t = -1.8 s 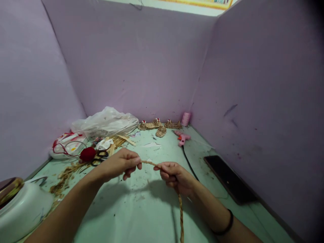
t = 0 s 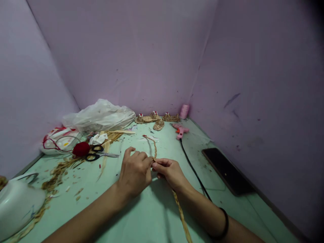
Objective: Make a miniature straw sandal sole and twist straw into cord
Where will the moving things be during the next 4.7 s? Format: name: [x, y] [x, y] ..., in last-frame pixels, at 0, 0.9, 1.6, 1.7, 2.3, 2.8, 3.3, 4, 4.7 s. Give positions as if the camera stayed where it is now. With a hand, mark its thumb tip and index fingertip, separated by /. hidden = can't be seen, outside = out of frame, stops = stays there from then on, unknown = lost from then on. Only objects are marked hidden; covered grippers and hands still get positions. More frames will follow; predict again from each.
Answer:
braided straw cord: [154, 161] [152, 159] [147, 160] [144, 171] [153, 134] [152, 135] [149, 138] stops
left hand: [150, 164]/[154, 164] [153, 161]/[150, 162] [142, 147]/[138, 152] [135, 141]/[132, 146] [151, 147]/[153, 154] [151, 150]/[154, 145] [147, 148]/[151, 149] [145, 152]/[150, 152] [150, 127]/[150, 127]
right hand: [151, 165]/[151, 164] [154, 160]/[155, 162] [150, 166]/[148, 178] [148, 168]/[147, 181] [153, 130]/[153, 135] [150, 129]/[150, 133] [149, 131]/[151, 135] [153, 139]/[152, 142] [152, 137]/[151, 140]

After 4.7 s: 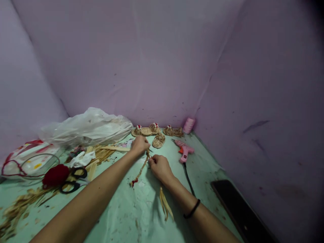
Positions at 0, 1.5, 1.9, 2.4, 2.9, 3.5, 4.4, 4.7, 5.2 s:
braided straw cord: [148, 157] [146, 161] [147, 161] [145, 171] [145, 170] [144, 171] [144, 156] stops
left hand: [150, 143]/[149, 143] [147, 155]/[144, 155] [148, 152]/[146, 154] [145, 185]/[141, 192] [147, 196]/[139, 204] [143, 196]/[141, 200] [137, 168]/[140, 169] [138, 170]/[141, 170] [137, 172]/[140, 174]
right hand: [151, 159]/[149, 162] [147, 166]/[144, 174] [147, 167]/[145, 172] [140, 190]/[144, 181] [141, 188]/[145, 183] [143, 189]/[143, 190] [140, 170]/[140, 172] [141, 168]/[141, 172] [140, 171]/[139, 175]

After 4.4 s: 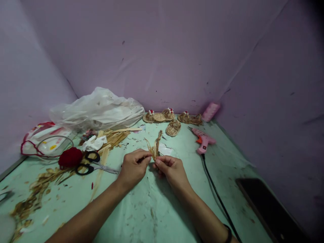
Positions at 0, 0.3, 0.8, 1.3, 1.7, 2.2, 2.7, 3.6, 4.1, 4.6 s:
left hand: [150, 157]/[154, 158] [151, 160]/[155, 160] [151, 161]/[153, 164] [153, 161]/[158, 161] [153, 162]/[155, 164] [153, 162]/[154, 165] [152, 161]/[154, 160] [154, 160]/[155, 160] [152, 158]/[153, 162] [154, 159]/[154, 162]

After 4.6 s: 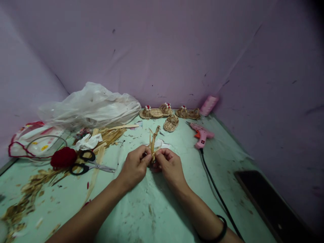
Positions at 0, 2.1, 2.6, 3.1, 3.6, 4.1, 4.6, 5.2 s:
braided straw cord: [153, 142] hidden [151, 148] [151, 146] [153, 145] [152, 150] [153, 147] [152, 145]
right hand: [155, 153]/[156, 156] [165, 201]/[158, 193] [163, 192]/[159, 187] [154, 162]/[157, 154] [156, 159]/[156, 159] [155, 161]/[156, 160] [155, 160]/[155, 162] [157, 158]/[157, 160]

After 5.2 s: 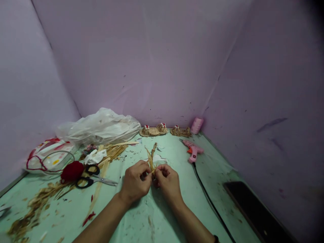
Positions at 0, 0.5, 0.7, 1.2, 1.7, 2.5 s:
braided straw cord: [152, 158] [155, 157] [154, 158] [152, 157] [152, 163] [153, 168]
left hand: [151, 173]/[152, 176] [152, 173]/[153, 178] [150, 174]/[149, 181] [154, 172]/[151, 171] [145, 192]/[148, 190] [152, 189]/[152, 192]
right hand: [156, 170]/[156, 172] [159, 166]/[159, 169] [158, 165]/[158, 169] [155, 168]/[156, 171] [150, 180]/[151, 177] [154, 184]/[158, 175]

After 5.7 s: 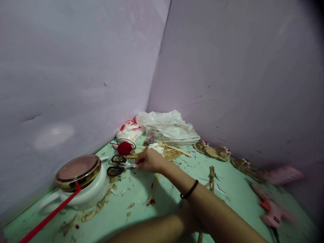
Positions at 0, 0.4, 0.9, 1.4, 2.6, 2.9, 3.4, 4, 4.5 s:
braided straw cord: hidden hidden [212, 199] [216, 178] [227, 197] [227, 197] [227, 198] [225, 197] [229, 199]
crumpled white tissue: [156, 147] [151, 146] [108, 151] [108, 151] hidden hidden hidden hidden hidden
long flat straw strip: [154, 183] [154, 183] [154, 183] [185, 182] [222, 222] [223, 223] [222, 227] outside outside
right hand: [138, 167]/[137, 165] [152, 147]/[154, 147] [174, 163]/[176, 169] [181, 166]/[183, 166] [223, 219]/[220, 225] [226, 224]/[229, 228] [230, 232]/[223, 227] [225, 225]/[220, 227] [231, 232]/[231, 240]

